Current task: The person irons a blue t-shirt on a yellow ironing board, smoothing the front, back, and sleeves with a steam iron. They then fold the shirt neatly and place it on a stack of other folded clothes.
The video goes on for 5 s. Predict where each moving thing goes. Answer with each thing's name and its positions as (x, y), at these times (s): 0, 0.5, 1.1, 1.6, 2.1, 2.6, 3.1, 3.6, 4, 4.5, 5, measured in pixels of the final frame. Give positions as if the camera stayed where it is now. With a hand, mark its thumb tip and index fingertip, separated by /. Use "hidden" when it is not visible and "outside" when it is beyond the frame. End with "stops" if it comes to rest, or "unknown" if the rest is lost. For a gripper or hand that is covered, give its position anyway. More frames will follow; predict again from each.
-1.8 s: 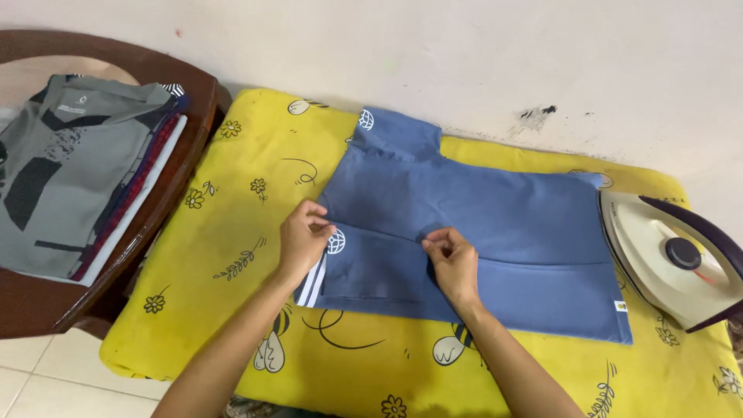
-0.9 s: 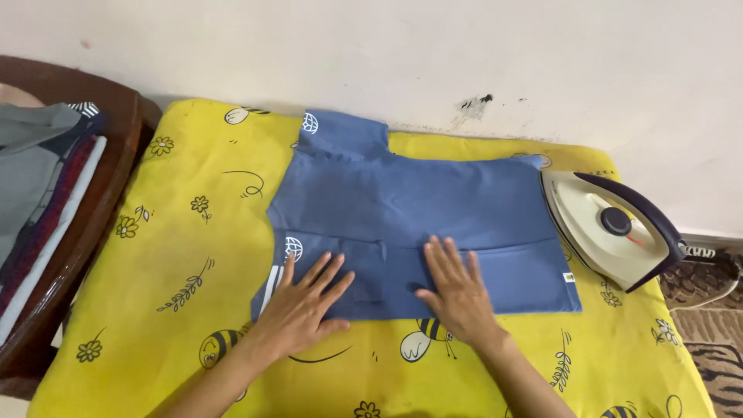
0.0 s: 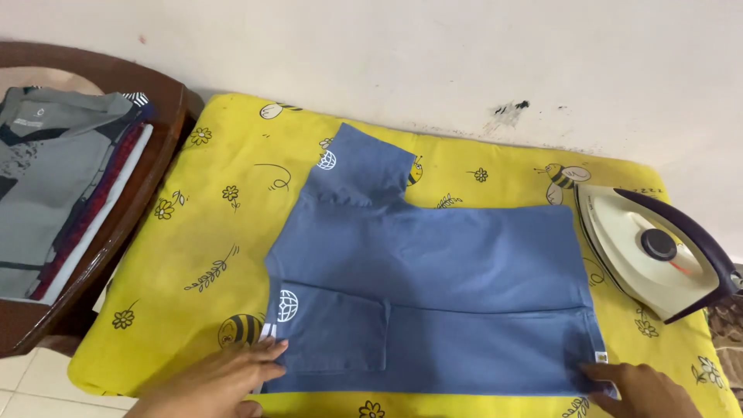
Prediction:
blue t-shirt: (424, 290) (418, 281) (424, 324) (418, 327) (429, 333) (419, 324) (412, 328) (414, 322) (419, 289) stops
cream and purple iron: (650, 248) (650, 248) (650, 248) (650, 248) (650, 248) (650, 248) (650, 248) (650, 248) (650, 248) (644, 247) (462, 258)
left hand: (260, 415)/(284, 369) (338, 168)/(315, 152) (312, 329)/(297, 322) (305, 352)/(294, 343) (274, 258)/(285, 239) (275, 254)/(280, 261) (330, 284)/(339, 245) (293, 247)/(289, 246) (347, 247)/(351, 214) (323, 227)/(318, 203) (295, 218)/(292, 213)
right hand: (595, 397)/(579, 369) (544, 214)/(522, 193) (590, 324)/(573, 312) (598, 336)/(576, 306) (353, 290)/(329, 269) (350, 413)/(316, 391) (525, 306)/(540, 271) (568, 271)/(568, 265) (501, 241)/(506, 221) (628, 218)/(667, 207) (438, 256)/(462, 240)

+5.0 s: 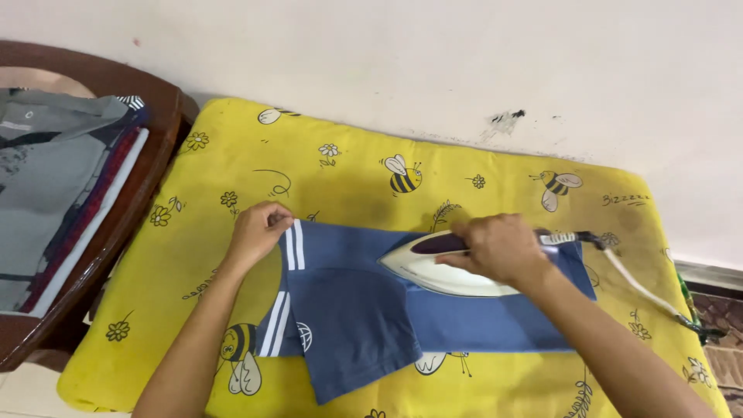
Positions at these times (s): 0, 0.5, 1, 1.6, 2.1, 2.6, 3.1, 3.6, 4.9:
blue t-shirt: (418, 300) (415, 294) (407, 296) (416, 297) (416, 298) (416, 293) (430, 291) (439, 291) (416, 292)
cream and purple iron: (467, 264) (367, 232) (488, 276) (544, 263) (569, 272) (625, 234) stops
left hand: (295, 223)/(292, 218) (288, 221)/(287, 209) (288, 224)/(284, 206) (284, 225)/(283, 206) (285, 221)/(284, 206) (284, 221)/(282, 207) (306, 380)/(319, 383) (302, 278)/(273, 230) (532, 313)/(527, 259)
right hand: (442, 261)/(464, 246) (339, 225)/(362, 203) (471, 286)/(495, 264) (526, 259)/(557, 244) (552, 266)/(574, 249) (595, 204)/(641, 211) (397, 341)/(401, 342) (392, 258)/(394, 227) (561, 283)/(577, 275)

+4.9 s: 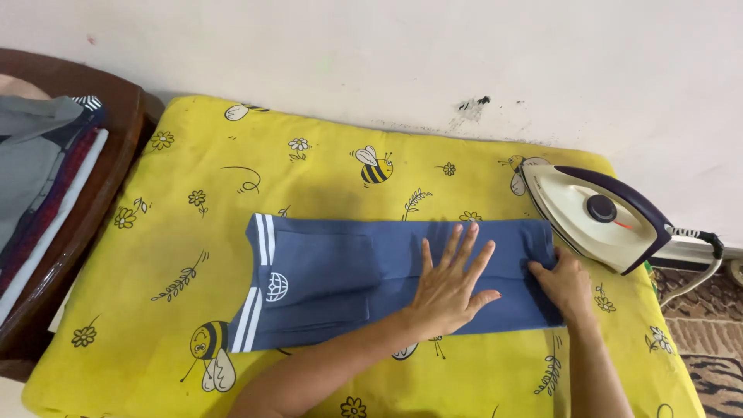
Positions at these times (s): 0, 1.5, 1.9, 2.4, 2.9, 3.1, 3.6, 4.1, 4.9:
blue t-shirt: (397, 282) (333, 280) (331, 281) (333, 279) (426, 266) (418, 270) stops
left hand: (499, 293)/(493, 241) (335, 277)/(314, 234) (277, 303)/(234, 267) (262, 313)/(244, 315) (390, 191)/(369, 161) (381, 199)/(367, 185) (377, 197)/(370, 188) (366, 331)/(351, 287) (430, 364)/(428, 309)
right hand: (531, 264)/(547, 255) (347, 273)/(348, 226) (371, 231)/(383, 212) (324, 239)/(320, 215) (454, 223)/(475, 197) (465, 216)/(478, 203) (462, 207)/(471, 211) (475, 326)/(485, 344) (433, 336)/(454, 299)

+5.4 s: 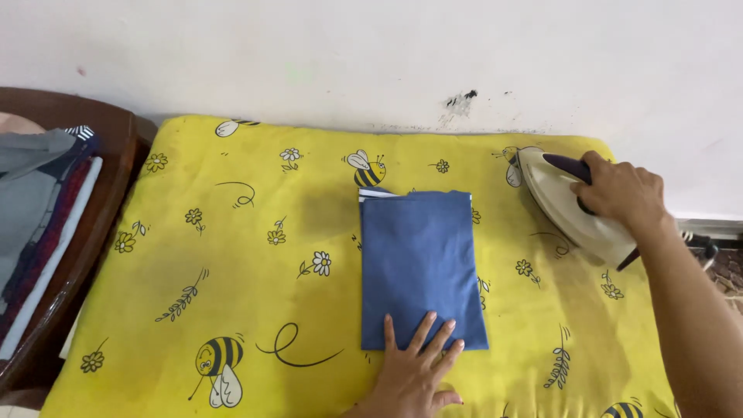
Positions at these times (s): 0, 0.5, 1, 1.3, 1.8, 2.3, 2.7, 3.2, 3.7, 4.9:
blue t-shirt: (420, 271) (420, 271) (420, 271) (420, 271) (420, 271) (420, 271) (420, 271) (420, 271) (420, 271) (413, 229)
cream and purple iron: (586, 207) (411, 266) (443, 379) (465, 272) (517, 264) (444, 280) (483, 341) (427, 219) (533, 220) (551, 225)
left hand: (456, 400)/(460, 345) (386, 361)/(378, 340) (376, 384)/(370, 368) (447, 384)/(441, 327) (413, 383)/(410, 335) (359, 352)/(363, 340) (358, 366)/(364, 361) (442, 406)/(445, 349) (445, 360)/(456, 342) (374, 314)/(368, 316)
right hand: (575, 183)/(587, 170) (390, 226)/(385, 206) (423, 369)/(404, 330) (459, 235)/(461, 209) (511, 221)/(536, 211) (422, 272)/(461, 259) (469, 377)/(508, 345) (396, 210)/(428, 194) (508, 184)/(555, 191) (371, 196)/(397, 166)

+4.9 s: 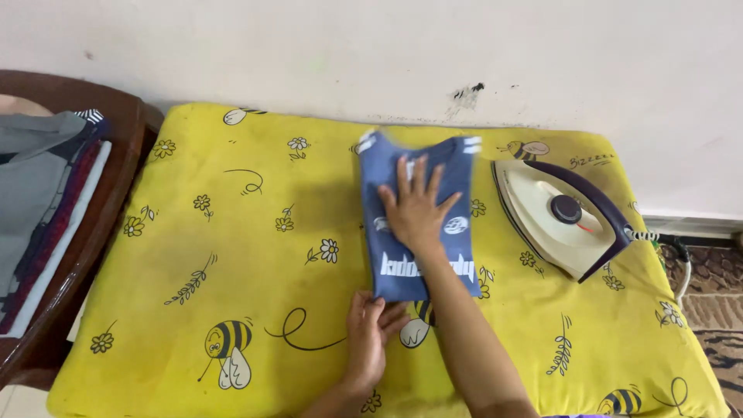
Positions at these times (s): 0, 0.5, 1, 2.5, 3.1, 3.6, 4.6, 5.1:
blue t-shirt: (420, 218) (408, 227) (406, 228) (406, 228) (406, 228) (406, 228) (393, 249) (101, 221)
cream and purple iron: (558, 216) (558, 216) (551, 211) (437, 217) (423, 226) (498, 303) (575, 186) (575, 186)
left hand: (382, 300)/(376, 303) (363, 285)/(362, 280) (431, 343)/(432, 291) (429, 349)/(417, 291) (399, 370)/(382, 316) (368, 334)/(389, 340) (382, 286)/(380, 284) outside/(7, 305)
right hand: (380, 185)/(405, 156) (380, 229)/(395, 191) (542, 180)/(552, 164) (412, 205)/(449, 193) (405, 219)/(431, 200) (483, 316)/(507, 301) (489, 243)/(436, 258) (160, 130)/(157, 95)

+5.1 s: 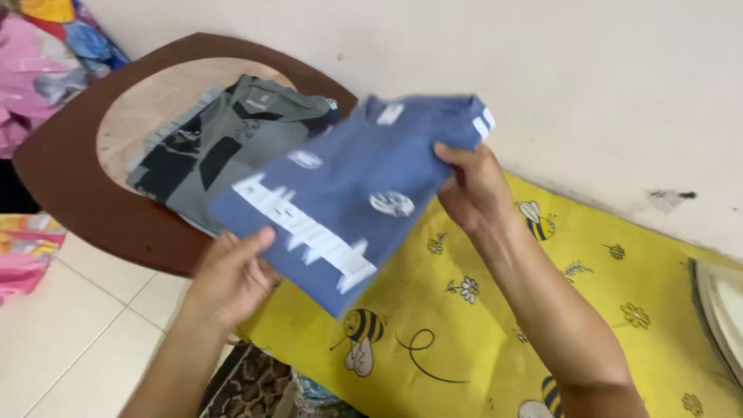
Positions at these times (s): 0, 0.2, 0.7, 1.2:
blue t-shirt: (348, 195) (241, 114) (254, 158) (254, 155)
left hand: (267, 234)/(273, 227) (163, 153)/(164, 147) (193, 183)/(174, 176) (184, 176)/(143, 160)
right hand: (430, 147)/(433, 119) (313, 79)/(324, 56) (301, 128)/(319, 117) (317, 121)/(331, 108)

